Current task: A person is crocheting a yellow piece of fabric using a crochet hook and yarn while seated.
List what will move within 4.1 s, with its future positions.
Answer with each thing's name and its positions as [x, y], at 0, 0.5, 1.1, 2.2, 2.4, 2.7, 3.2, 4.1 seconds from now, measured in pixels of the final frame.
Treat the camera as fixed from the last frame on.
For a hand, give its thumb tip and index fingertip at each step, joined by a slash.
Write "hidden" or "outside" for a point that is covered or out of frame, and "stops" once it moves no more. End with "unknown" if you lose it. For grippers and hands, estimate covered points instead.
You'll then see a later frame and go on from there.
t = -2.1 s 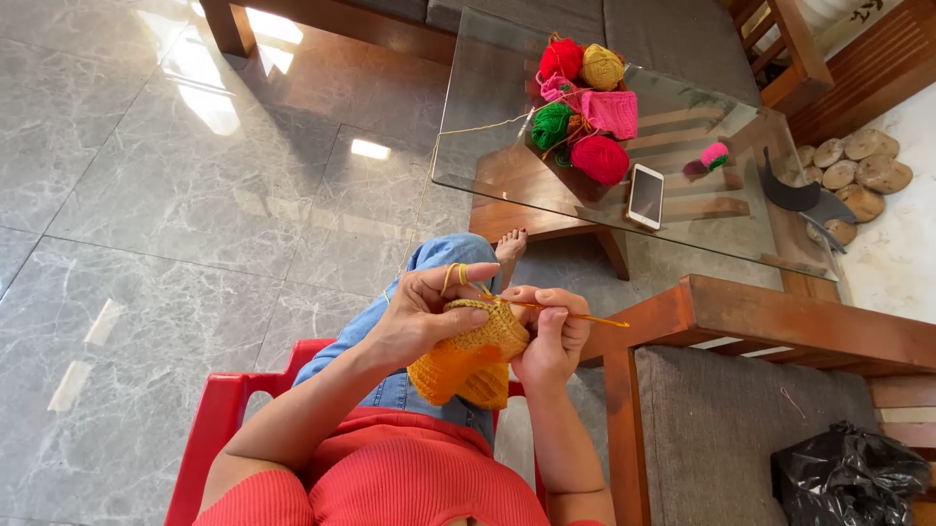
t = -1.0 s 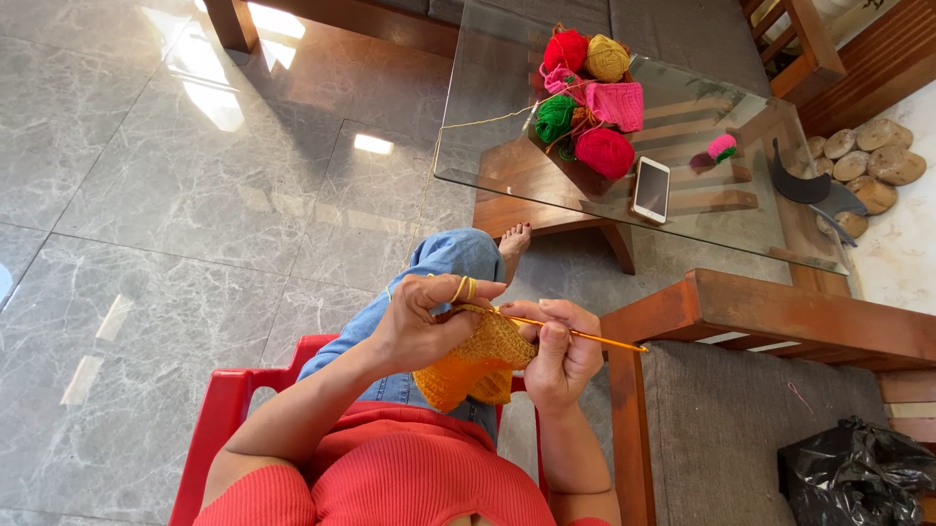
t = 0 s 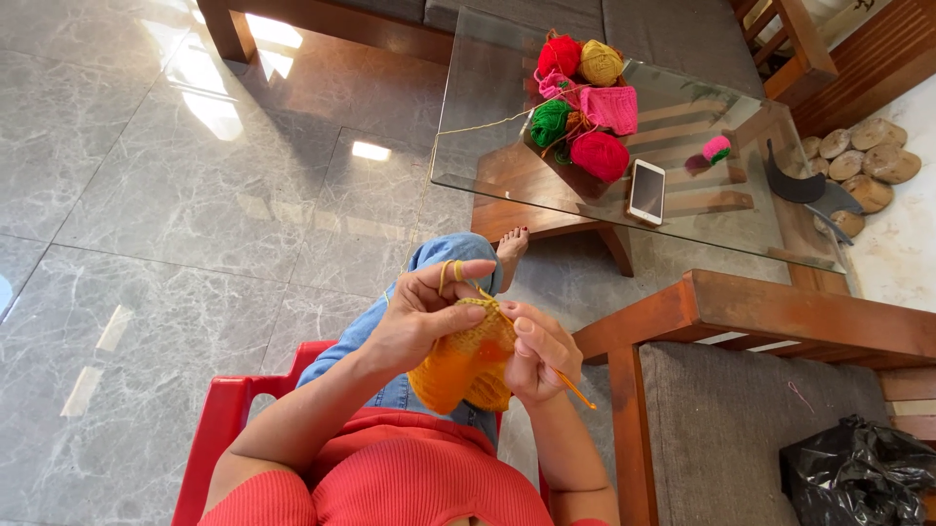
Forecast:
yellow crocheted fabric: [464, 359] [465, 362] [467, 356] [496, 422] [489, 401] [478, 385] [473, 384] [472, 365]
orange crochet hook: [544, 358] [557, 335] [557, 330] [624, 409] [597, 370] [571, 332] [569, 331] [578, 347]
left hand: [480, 313]/[484, 263] [474, 316]/[477, 303] [488, 319]/[492, 288] [450, 400]/[413, 387] [464, 331]/[495, 257] [480, 295]/[461, 319] [439, 316]/[470, 323] [497, 331]/[490, 252]
right hand: [519, 341]/[515, 320] [562, 328]/[547, 320] [534, 315]/[519, 304] [634, 412]/[606, 417] [596, 374]/[570, 371] [578, 324]/[555, 326] [574, 328]/[552, 327] [571, 338]/[554, 322]

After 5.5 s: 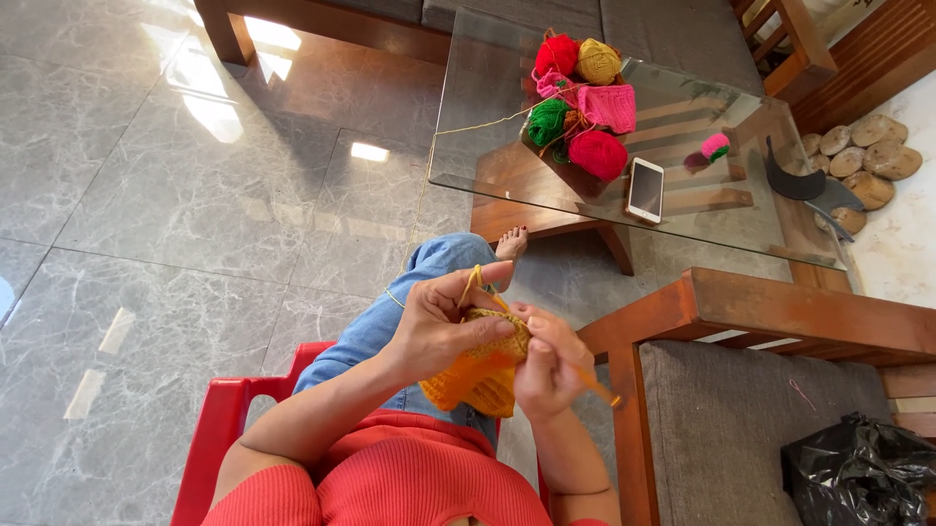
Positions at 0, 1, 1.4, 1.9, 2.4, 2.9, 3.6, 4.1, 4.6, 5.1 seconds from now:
orange crochet hook: [563, 358] [566, 343] [571, 352] [574, 372] [601, 363] [525, 302] [514, 312] [501, 307] stops
left hand: [507, 331]/[506, 265] [475, 331]/[491, 287] [492, 333]/[499, 282] [480, 337]/[490, 303] [482, 335]/[483, 294] [480, 310]/[482, 283] [481, 314]/[488, 294] [480, 307]/[487, 284] [484, 305]/[483, 308] [478, 307]/[477, 291]
right hand: [539, 337]/[531, 320] [564, 340]/[545, 327] [564, 352]/[552, 333] [565, 369]/[551, 349] [594, 363]/[577, 345] [523, 296]/[519, 288] [501, 306]/[496, 300] [503, 302]/[495, 300] [505, 302]/[497, 306] [497, 301]/[494, 308]

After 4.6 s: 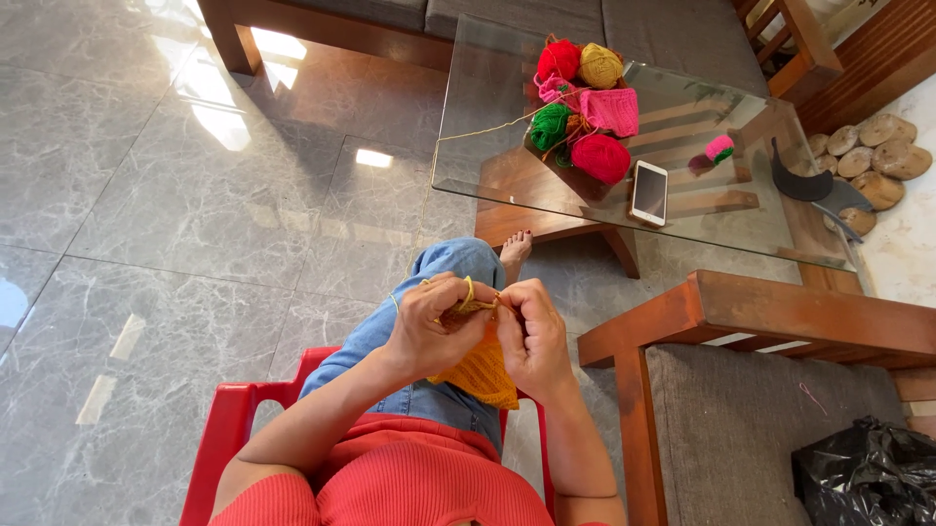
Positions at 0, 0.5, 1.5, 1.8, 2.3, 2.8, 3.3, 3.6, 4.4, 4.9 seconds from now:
orange crochet hook: [494, 307] [495, 305] [493, 307] [506, 311] [507, 314] [503, 313] [500, 313] [501, 314] [492, 323] [514, 325]
left hand: [483, 307]/[482, 310] [477, 309]/[477, 294] [474, 306]/[483, 298] [490, 312]/[486, 315] [482, 306]/[476, 319] [475, 307]/[472, 316] [477, 308]/[469, 320] [475, 308]/[461, 319] [478, 320]/[467, 324] [485, 322]/[483, 313]

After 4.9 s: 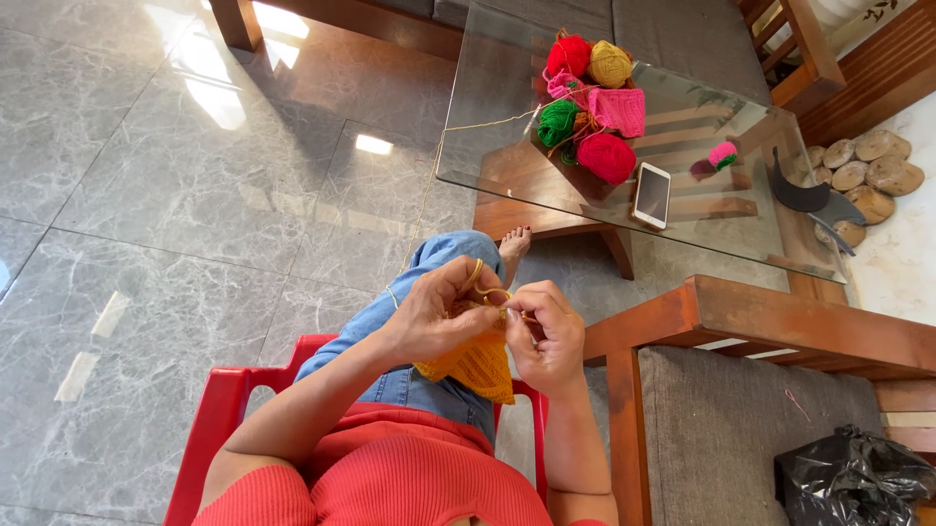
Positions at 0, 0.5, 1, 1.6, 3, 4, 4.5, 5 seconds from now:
yellow crocheted fabric: [471, 361] [465, 354] [460, 349] [459, 348] [434, 349] [457, 403] [458, 385] [469, 372]
orange crochet hook: [524, 321] [524, 315] [563, 325] [541, 319] [518, 360] [538, 387] [532, 397] [468, 396]
left hand: [496, 317]/[494, 308] [495, 312]/[496, 292] [487, 299]/[487, 281] [481, 290]/[478, 272] [447, 297]/[460, 245] [465, 372]/[491, 330] [455, 362]/[473, 344] [467, 343]/[485, 306]
right hand: [511, 308]/[505, 311] [508, 301]/[502, 299] [569, 331]/[530, 311] [508, 304]/[507, 296] [495, 345]/[476, 337] [542, 385]/[521, 370] [524, 390]/[503, 377] [458, 366]/[468, 351]

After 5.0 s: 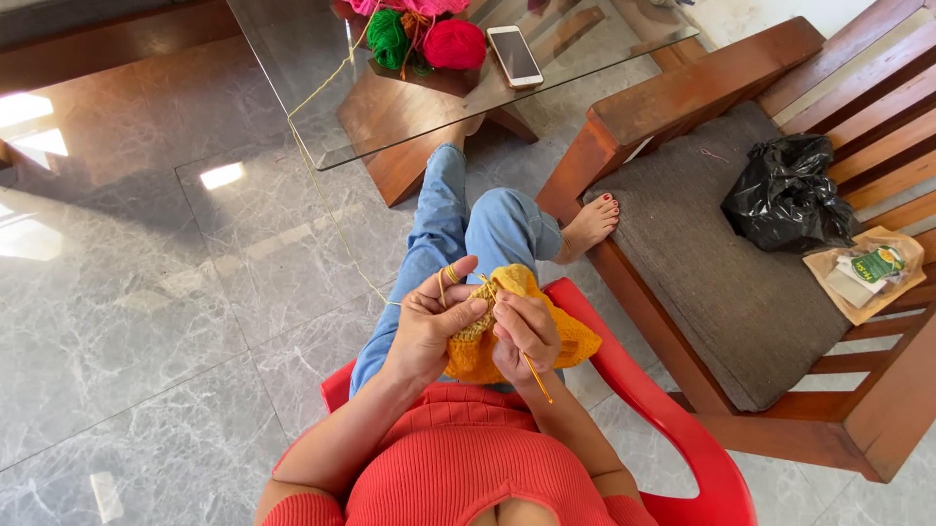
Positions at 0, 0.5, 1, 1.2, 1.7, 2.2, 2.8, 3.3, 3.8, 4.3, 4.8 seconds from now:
yellow crocheted fabric: [505, 324] [503, 334] [499, 333] [502, 336] [498, 335] [498, 340] [495, 337] [490, 352] [497, 336] stops
orange crochet hook: [519, 343] [566, 332] [537, 336] [548, 322] [535, 327] [539, 329] [568, 330] [553, 311] [530, 332] [540, 332] [555, 344]
left hand: [485, 304]/[476, 263] [485, 328]/[486, 305] [496, 327]/[488, 304] [491, 318]/[457, 242] [497, 332]/[465, 243] [498, 335]/[466, 252] [486, 333]/[487, 273] [485, 342]/[502, 289] [491, 321]/[469, 258] [496, 330]/[475, 263] [484, 334]/[478, 279]
right hand: [494, 327]/[493, 309] [542, 319]/[523, 314] [515, 324]/[502, 316] [528, 312]/[519, 302] [513, 319]/[507, 310] [509, 321]/[503, 310] [558, 325]/[544, 314] [554, 311]/[540, 309] [511, 329]/[503, 313] [530, 328]/[516, 314] [549, 347]/[536, 332]

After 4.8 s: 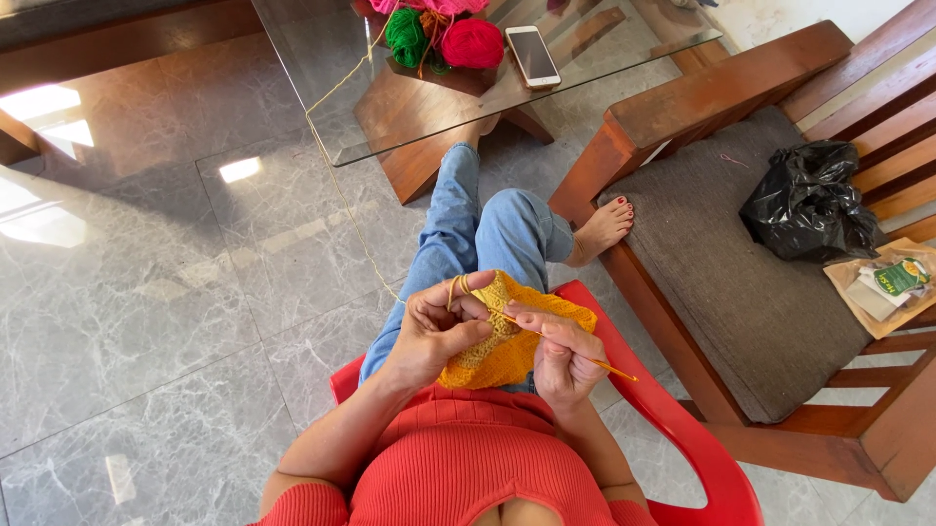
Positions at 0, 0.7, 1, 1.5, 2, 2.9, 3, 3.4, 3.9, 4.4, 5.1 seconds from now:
orange crochet hook: [562, 343] [570, 328] [540, 326] [549, 358] [561, 309] [562, 316] [563, 319] [536, 368] [559, 360] [543, 321] [558, 321]
left hand: [490, 331]/[485, 276] [472, 348]/[496, 312] [506, 340]/[499, 279] [505, 341]/[501, 281] [469, 284]/[470, 302] [492, 336]/[490, 277] [489, 330]/[489, 276] [489, 309]/[482, 271] [489, 328]/[478, 276] [499, 327]/[491, 294] [458, 308]/[460, 331]
right hand: [556, 346]/[542, 331] [574, 330]/[557, 326] [533, 323]/[514, 317] [534, 336]/[529, 328] [580, 306]/[563, 302] [579, 313]/[560, 310] [577, 317]/[557, 312] [511, 352]/[510, 336] [551, 358]/[542, 337] [550, 318]/[531, 317] [562, 316]/[544, 322]

